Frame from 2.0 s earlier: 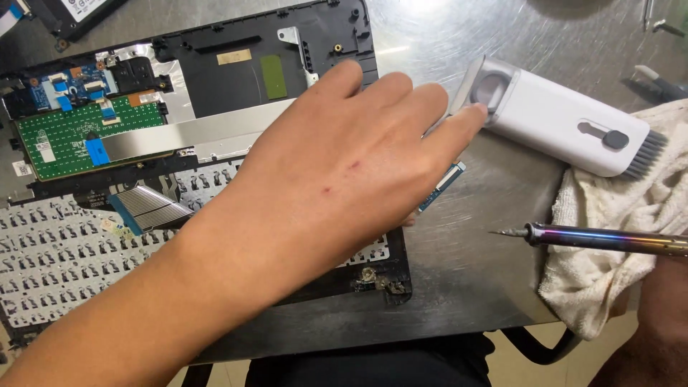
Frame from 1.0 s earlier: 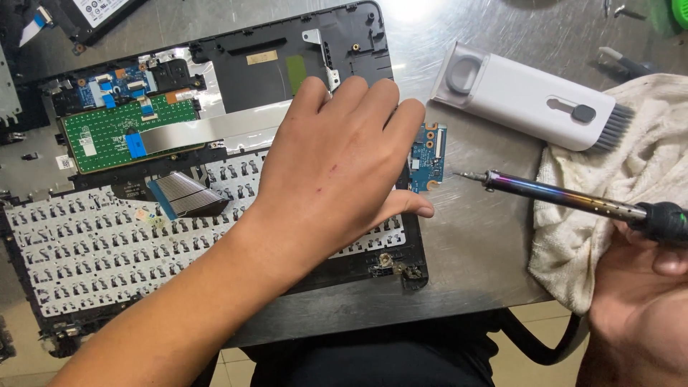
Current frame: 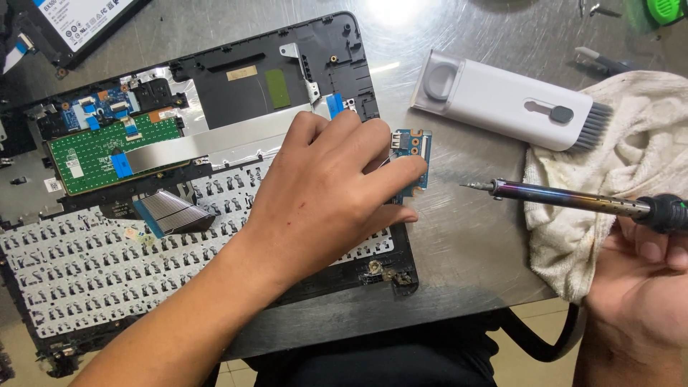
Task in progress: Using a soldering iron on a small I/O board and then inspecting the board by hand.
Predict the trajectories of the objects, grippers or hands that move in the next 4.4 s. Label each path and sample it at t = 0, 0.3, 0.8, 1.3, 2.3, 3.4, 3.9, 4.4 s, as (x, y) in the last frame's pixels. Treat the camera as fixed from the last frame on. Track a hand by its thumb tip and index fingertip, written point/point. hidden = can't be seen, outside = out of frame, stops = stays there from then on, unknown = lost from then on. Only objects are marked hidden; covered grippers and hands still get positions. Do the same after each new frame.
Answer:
green and black soldering iron: (634, 210) (630, 209) (623, 206) (620, 209) (629, 215) (624, 227) (616, 229) (615, 227)
small blue I/O circuit board: (410, 153) (409, 156) (409, 158) (421, 156) (444, 156) stops
left hand: (406, 218)/(400, 174) (405, 223)/(392, 177) (408, 224)/(394, 181) (414, 207)/(406, 186) (415, 193)/(425, 180) (422, 196)/(430, 166) stops
right hand: outside/(685, 265) outside/(686, 266) outside/(684, 262) outside/(685, 246) outside outside/(681, 280) stops

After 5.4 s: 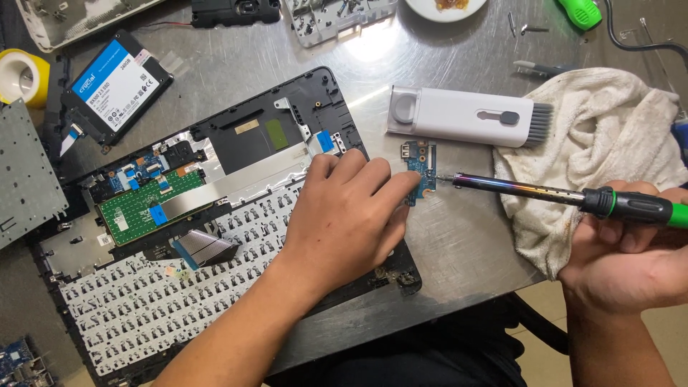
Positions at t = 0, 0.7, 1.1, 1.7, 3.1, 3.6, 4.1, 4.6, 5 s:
right hand: outside/(647, 242) outside/(647, 236) outside/(651, 235) outside/(650, 233) outside/(664, 221) outside/(665, 219) outside/(661, 222) outside/(666, 214) outside/(662, 213)

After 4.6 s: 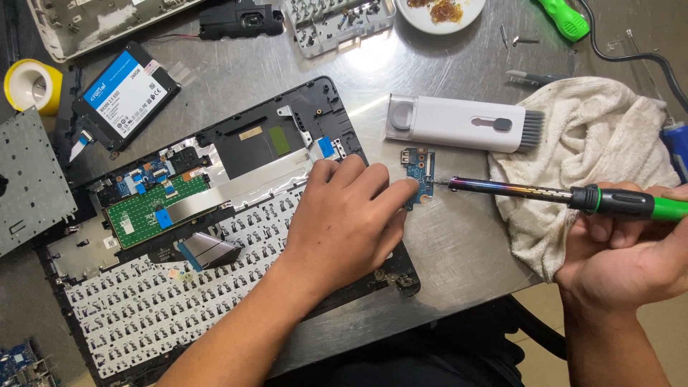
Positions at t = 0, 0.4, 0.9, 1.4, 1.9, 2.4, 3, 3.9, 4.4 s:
green and black soldering iron: (576, 198) (576, 197) (587, 197) outside outside outside outside (586, 116) (563, 105)
left hand: (395, 208)/(404, 189) (395, 208)/(404, 189) (404, 210)/(404, 176) (381, 219)/(392, 208) (389, 245)/(382, 258) (385, 230)/(393, 234) (399, 201)/(393, 190) (382, 191)/(370, 194) (374, 212)/(366, 203)
right hand: outside/(654, 217) outside/(651, 216) outside/(679, 203) outside outside outside unknown

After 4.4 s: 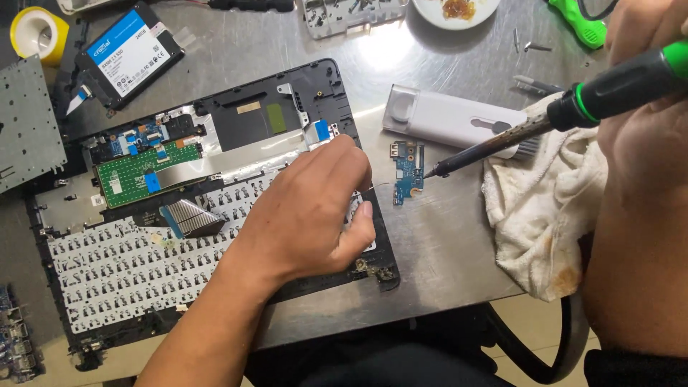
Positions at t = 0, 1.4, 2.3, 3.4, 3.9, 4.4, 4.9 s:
green and black soldering iron: (568, 112) (546, 126) (546, 119) (547, 118) stops
thin solder wire: (380, 185) (403, 174) (406, 171) (406, 171) hidden hidden hidden
left hand: (363, 198)/(355, 188) (394, 164)/(378, 173) (395, 163)/(382, 174) (397, 164)/(382, 173) (399, 163)/(386, 169) stops
right hand: outside/(668, 65) outside/(655, 69) outside/(654, 51) outside/(658, 47) stops

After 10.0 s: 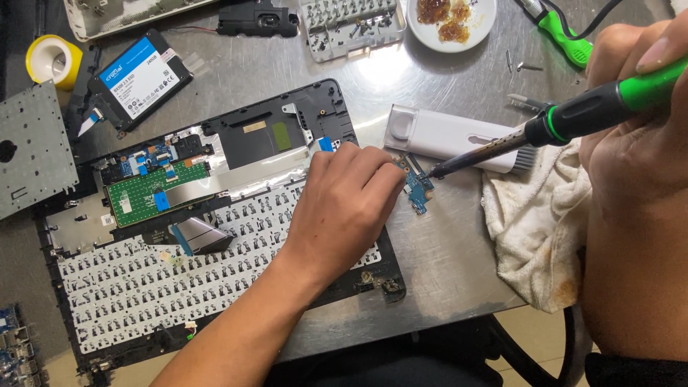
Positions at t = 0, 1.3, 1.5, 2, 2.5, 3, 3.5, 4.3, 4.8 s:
right hand: outside/(648, 65) outside/(653, 61) outside/(644, 64) outside/(660, 58) outside/(646, 63) outside/(646, 64) outside/(644, 66) outside/(642, 68) (606, 71)/(642, 83)

